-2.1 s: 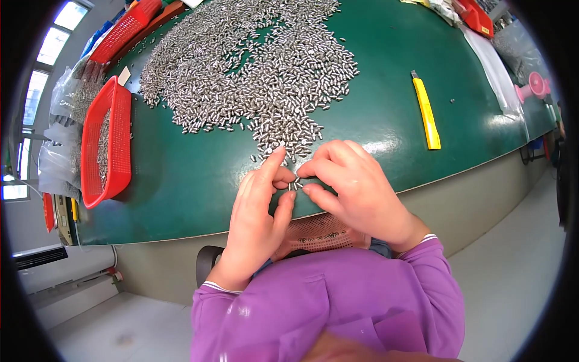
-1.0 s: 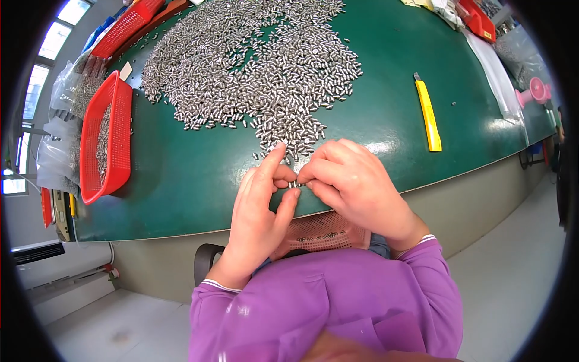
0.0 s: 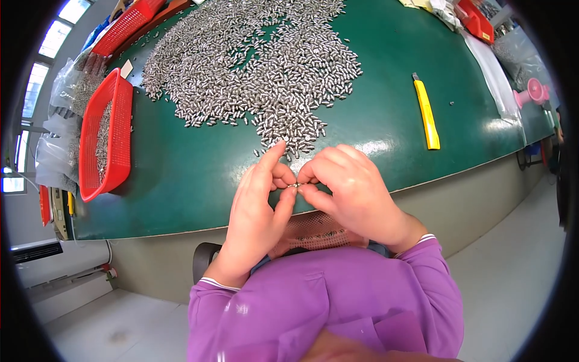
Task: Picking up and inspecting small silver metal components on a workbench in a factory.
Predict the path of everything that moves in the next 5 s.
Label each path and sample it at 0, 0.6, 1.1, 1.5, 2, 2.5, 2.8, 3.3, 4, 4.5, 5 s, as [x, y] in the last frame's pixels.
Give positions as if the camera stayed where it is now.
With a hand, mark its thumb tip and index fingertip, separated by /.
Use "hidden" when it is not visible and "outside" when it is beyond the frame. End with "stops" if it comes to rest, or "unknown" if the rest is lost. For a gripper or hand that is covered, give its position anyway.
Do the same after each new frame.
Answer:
bunch of small silver metal pins: [296, 185] [296, 184] [296, 184] [312, 219] hidden hidden hidden hidden hidden hidden hidden
bunch of small silver metal pins: hidden hidden hidden hidden [300, 153] [300, 161] [301, 182] stops
left hand: [288, 191]/[282, 142] [284, 195]/[280, 143] [279, 188]/[274, 143] [292, 215]/[306, 173] [291, 169]/[284, 125] [292, 167]/[289, 124] [295, 187]/[291, 142] [296, 186]/[288, 140] [290, 192]/[287, 142] [292, 191]/[291, 144] [281, 188]/[285, 142]
right hand: [307, 187]/[311, 181] [313, 189]/[308, 178] [320, 178]/[303, 165] [320, 205]/[305, 197] [317, 160]/[316, 148] [310, 164]/[313, 155] [314, 184]/[315, 176] [314, 182]/[313, 174] [315, 189]/[317, 178] [320, 185]/[319, 176] [329, 181]/[320, 175]

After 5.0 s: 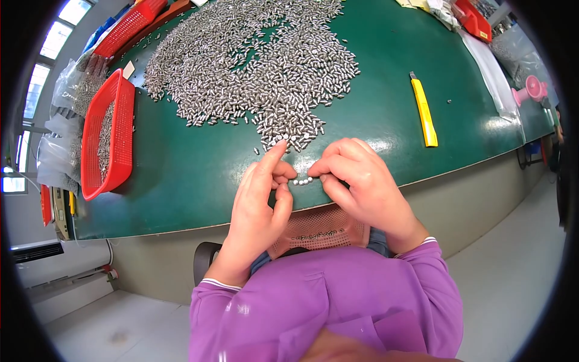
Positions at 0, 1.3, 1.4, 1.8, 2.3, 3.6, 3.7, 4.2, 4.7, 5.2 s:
bunch of small silver metal pins: hidden [289, 153] [290, 157] [293, 164] [294, 167] [294, 169] stops
left hand: [281, 186]/[284, 140] [276, 169]/[260, 126] [279, 169]/[266, 126] [285, 175]/[279, 130] [286, 179]/[275, 129] [288, 178]/[280, 135] [287, 177]/[281, 136] [288, 180]/[282, 140] [286, 180]/[282, 139] [286, 179]/[277, 134]
right hand: [328, 178]/[319, 173] [316, 156]/[314, 147] [313, 159]/[312, 150] [310, 167]/[309, 157] [308, 173]/[307, 159] [307, 171]/[308, 164] [306, 172]/[309, 166] stops

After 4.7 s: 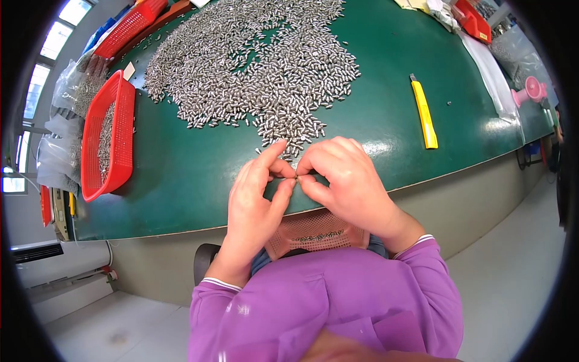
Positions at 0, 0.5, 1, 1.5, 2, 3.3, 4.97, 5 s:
left hand: [286, 182]/[282, 142] [287, 181]/[277, 136] [288, 182]/[279, 134] [288, 181]/[282, 139] [285, 185]/[278, 136] [275, 205]/[276, 155] [289, 180]/[289, 138] [289, 180]/[290, 139]
right hand: [305, 178]/[307, 173] [304, 175]/[308, 172] [304, 180]/[308, 175] [305, 180]/[307, 172] [312, 178]/[310, 168] [326, 199]/[317, 197] [311, 175]/[312, 168] [312, 174]/[313, 167]

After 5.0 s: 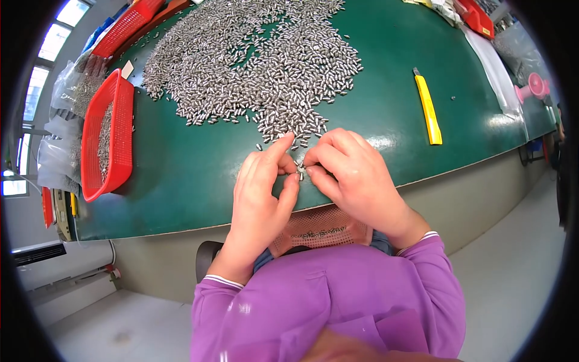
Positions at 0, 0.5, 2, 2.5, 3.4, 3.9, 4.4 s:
bunch of small silver metal pins: [300, 170] [303, 177] [296, 180] [298, 186] stops
left hand: [290, 177]/[290, 135] [287, 181]/[295, 140] [287, 188]/[286, 144] [291, 190]/[291, 149] [288, 194]/[294, 150] [289, 194]/[285, 143] [287, 194]/[284, 142]
right hand: [313, 170]/[315, 163] [313, 184]/[319, 170] [309, 183]/[318, 177] [311, 185]/[319, 182] [309, 189]/[311, 181] stops

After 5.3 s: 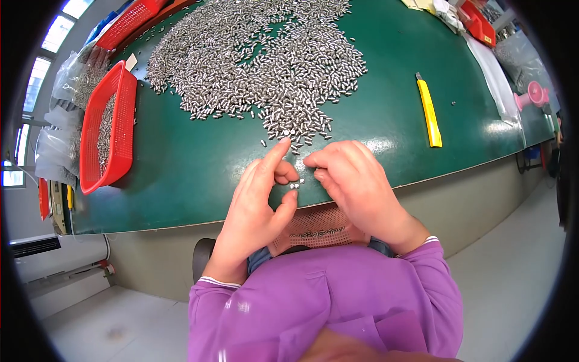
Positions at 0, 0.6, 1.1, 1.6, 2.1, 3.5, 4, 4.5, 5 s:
pink plastic mesh basket: [317, 223] [317, 223] [317, 223] [315, 209] [364, 199] [426, 182] [409, 182] [325, 201] [289, 185]
left hand: [287, 193]/[287, 137] [282, 189]/[287, 137] [284, 231]/[297, 209] [274, 233]/[255, 210] [301, 226]/[299, 198] [292, 227]/[300, 213] [300, 241]/[309, 229] [281, 205]/[278, 192] [250, 210]/[248, 188]
right hand: [318, 174]/[318, 167] [314, 183]/[314, 169] [336, 234]/[327, 227] [363, 216]/[375, 184] [407, 211]/[410, 185] [441, 215]/[449, 199] [432, 210]/[438, 190] [368, 204]/[375, 173] [327, 254]/[323, 240]

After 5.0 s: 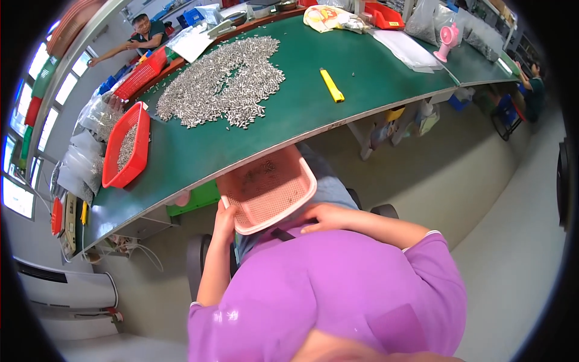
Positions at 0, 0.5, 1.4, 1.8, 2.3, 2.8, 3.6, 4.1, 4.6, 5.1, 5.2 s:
pink plastic mesh basket: [265, 186] [262, 185] [262, 189] [280, 187] stops
left hand: [236, 208]/[233, 193] [234, 208]/[233, 195] [231, 213]/[231, 198] [253, 220]/[243, 201] [247, 206]/[233, 191] [230, 168]/[214, 144] [251, 150]/[242, 117] stops
right hand: [303, 232]/[299, 224] [297, 235]/[297, 228] [306, 183]/[303, 191] [316, 190]/[307, 165] [308, 185]/[308, 159] [326, 190]/[329, 184] [265, 135]/[261, 126] [264, 136]/[260, 128] [265, 140]/[266, 131] stops

